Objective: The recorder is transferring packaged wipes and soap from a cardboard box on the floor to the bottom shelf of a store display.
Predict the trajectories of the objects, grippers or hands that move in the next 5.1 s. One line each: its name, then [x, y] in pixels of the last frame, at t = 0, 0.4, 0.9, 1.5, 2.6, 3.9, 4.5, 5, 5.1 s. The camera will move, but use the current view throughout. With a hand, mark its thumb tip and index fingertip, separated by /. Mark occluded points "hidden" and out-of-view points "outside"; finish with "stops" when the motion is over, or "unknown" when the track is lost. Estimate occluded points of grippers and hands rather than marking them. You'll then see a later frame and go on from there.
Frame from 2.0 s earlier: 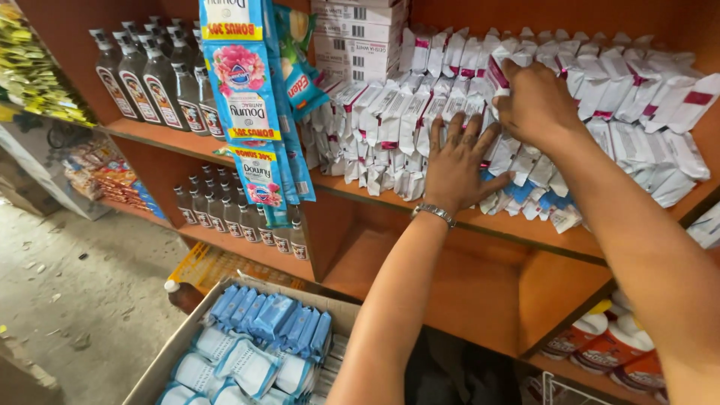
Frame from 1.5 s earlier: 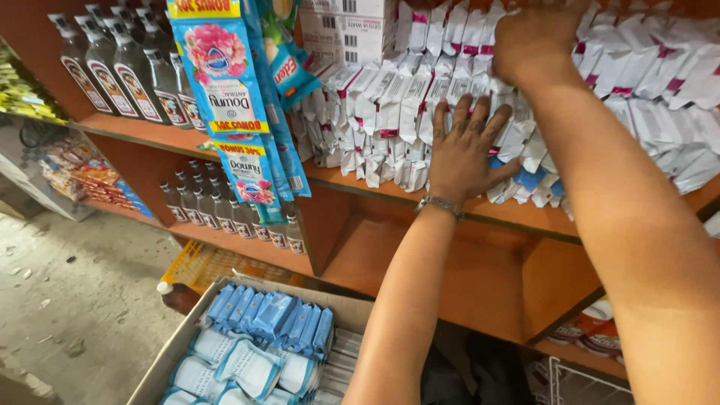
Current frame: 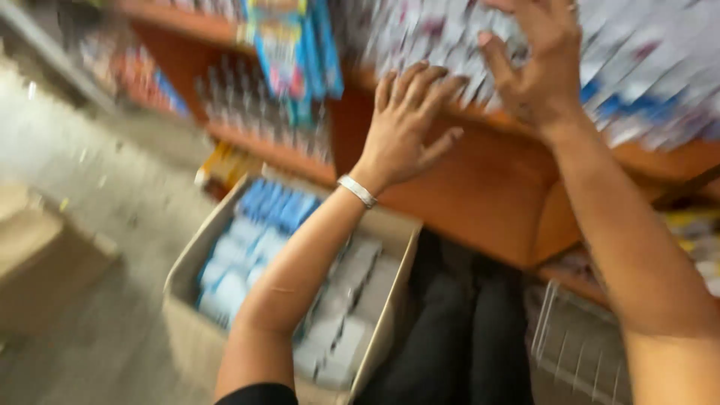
white and pink soap packet: hidden hidden hidden hidden [354, 284] outside outside hidden hidden
left hand: [462, 136]/[459, 80] [363, 253]/[361, 235] [378, 322]/[380, 318] [384, 322]/[376, 312] [340, 267]/[368, 266] [548, 27]/outside [546, 27]/outside stops
right hand: [487, 43]/[489, 17] [362, 240]/[356, 230] [369, 281]/[369, 272] [372, 278]/[373, 271] [365, 272]/[363, 262] outside outside outside outside

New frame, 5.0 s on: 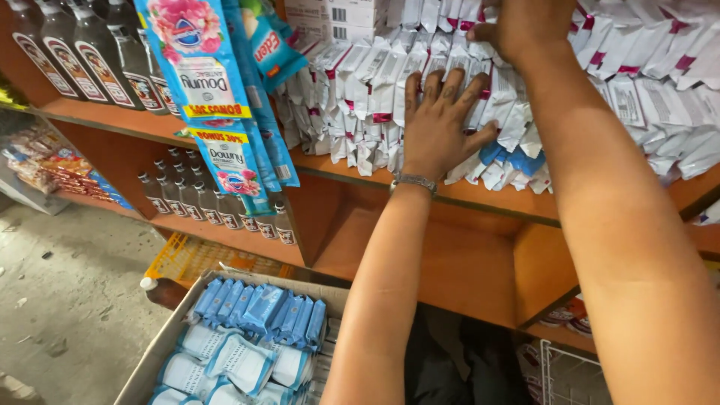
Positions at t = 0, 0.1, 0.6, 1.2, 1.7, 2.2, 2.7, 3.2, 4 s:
white and pink soap packet: hidden hidden hidden hidden hidden hidden hidden outside [335, 379]
left hand: [496, 125]/[480, 78] [496, 125]/[479, 77] [489, 125]/[470, 63] [366, 326]/[358, 314] outside outside outside [348, 388]/[348, 383] [312, 381]/[315, 363]
right hand: [476, 35]/[496, 12] [471, 39]/[496, 13] [474, 27]/outside [364, 321]/[357, 312] [352, 388]/[349, 379] [357, 389]/[355, 378] [356, 387]/[355, 377] [356, 389]/[351, 369] [350, 374]/[339, 369]

